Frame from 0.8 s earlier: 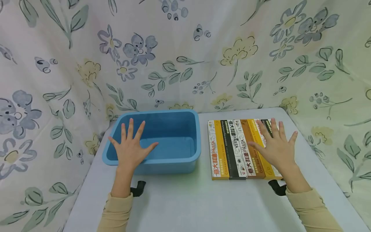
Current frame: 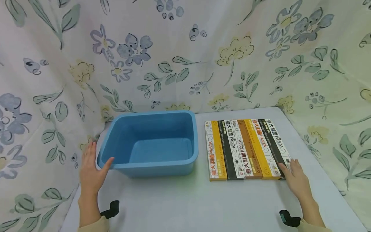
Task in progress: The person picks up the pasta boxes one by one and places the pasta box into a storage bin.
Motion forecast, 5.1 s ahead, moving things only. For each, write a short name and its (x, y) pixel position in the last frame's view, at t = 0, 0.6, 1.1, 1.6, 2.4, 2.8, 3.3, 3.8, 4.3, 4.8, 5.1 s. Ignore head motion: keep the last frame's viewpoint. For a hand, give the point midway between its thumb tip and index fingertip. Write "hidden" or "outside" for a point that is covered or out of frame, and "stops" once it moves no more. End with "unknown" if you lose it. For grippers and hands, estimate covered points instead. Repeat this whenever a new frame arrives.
black and white pasta box: (276, 146) (275, 143) (277, 144) (275, 144) (279, 136) (276, 132) (269, 127) (254, 125) (241, 128) (232, 134) (224, 137)
right hand: (289, 162) (293, 164) (298, 164) (298, 163) (305, 155) (303, 152) (297, 148) (283, 144) (274, 142) (265, 142) (257, 142)

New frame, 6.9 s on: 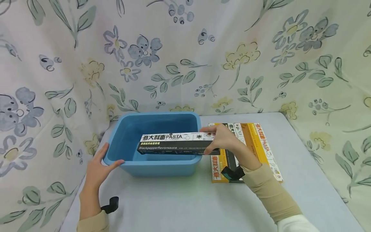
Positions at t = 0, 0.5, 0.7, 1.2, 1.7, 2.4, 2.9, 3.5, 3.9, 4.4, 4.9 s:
black and white pasta box: (177, 143) (165, 142) (161, 145) (155, 149) (152, 151) (153, 154) (162, 157) stops
right hand: (201, 143) (185, 139) (177, 141) (165, 145) (158, 145) (167, 155) (163, 150) (219, 131) (262, 149) (273, 168) (276, 172)

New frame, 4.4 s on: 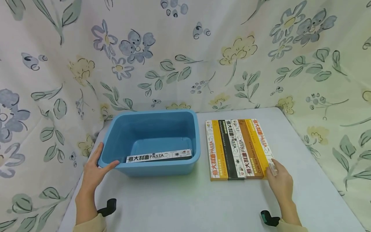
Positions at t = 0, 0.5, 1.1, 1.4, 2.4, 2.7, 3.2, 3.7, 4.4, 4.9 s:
yellow and white pasta box: (262, 147) (262, 147) (264, 146) (264, 146) (269, 144) (269, 140) (265, 133) (259, 129) (239, 124) (214, 120)
right hand: (272, 165) (275, 168) (274, 163) (273, 163) (277, 161) (278, 158) (277, 153) (273, 149) (257, 143) (236, 139)

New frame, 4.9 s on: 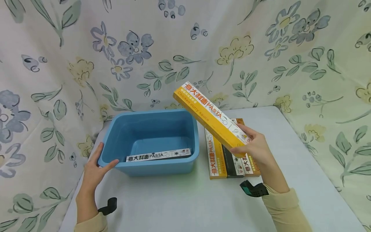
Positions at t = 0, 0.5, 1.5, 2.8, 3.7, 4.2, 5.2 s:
yellow and white pasta box: (212, 119) (188, 116) (163, 129) (154, 139) (160, 144) stops
right hand: (234, 137) (211, 131) (181, 126) (164, 134) (160, 119) (211, 110) (255, 161)

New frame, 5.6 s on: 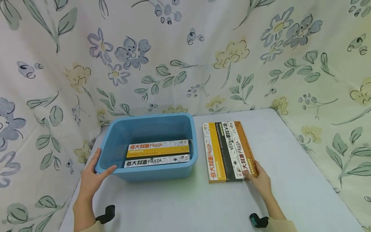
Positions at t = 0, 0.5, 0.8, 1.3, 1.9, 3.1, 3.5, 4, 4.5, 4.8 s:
brown and white pasta box: (243, 148) (245, 147) (245, 146) (245, 146) (249, 142) (240, 128) (225, 129) (204, 130) (182, 136) (165, 138)
right hand: (251, 168) (257, 165) (256, 165) (255, 164) (261, 160) (256, 146) (244, 144) (228, 143) (206, 142) (190, 142)

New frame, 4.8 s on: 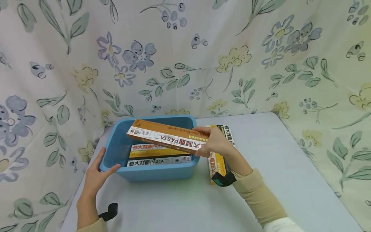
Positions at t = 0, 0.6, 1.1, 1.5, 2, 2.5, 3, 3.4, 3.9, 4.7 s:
brown and white pasta box: (169, 137) (158, 148) (151, 156) (152, 156) (153, 157) (158, 159) stops
black and white pasta box: (226, 133) (226, 133) (226, 133) (226, 133) (226, 133) (226, 133) (226, 133) (231, 151) (233, 149) (234, 149)
right hand: (193, 142) (172, 146) (162, 153) (163, 153) (164, 153) (177, 138) (237, 137) (238, 166) (240, 170) (242, 166)

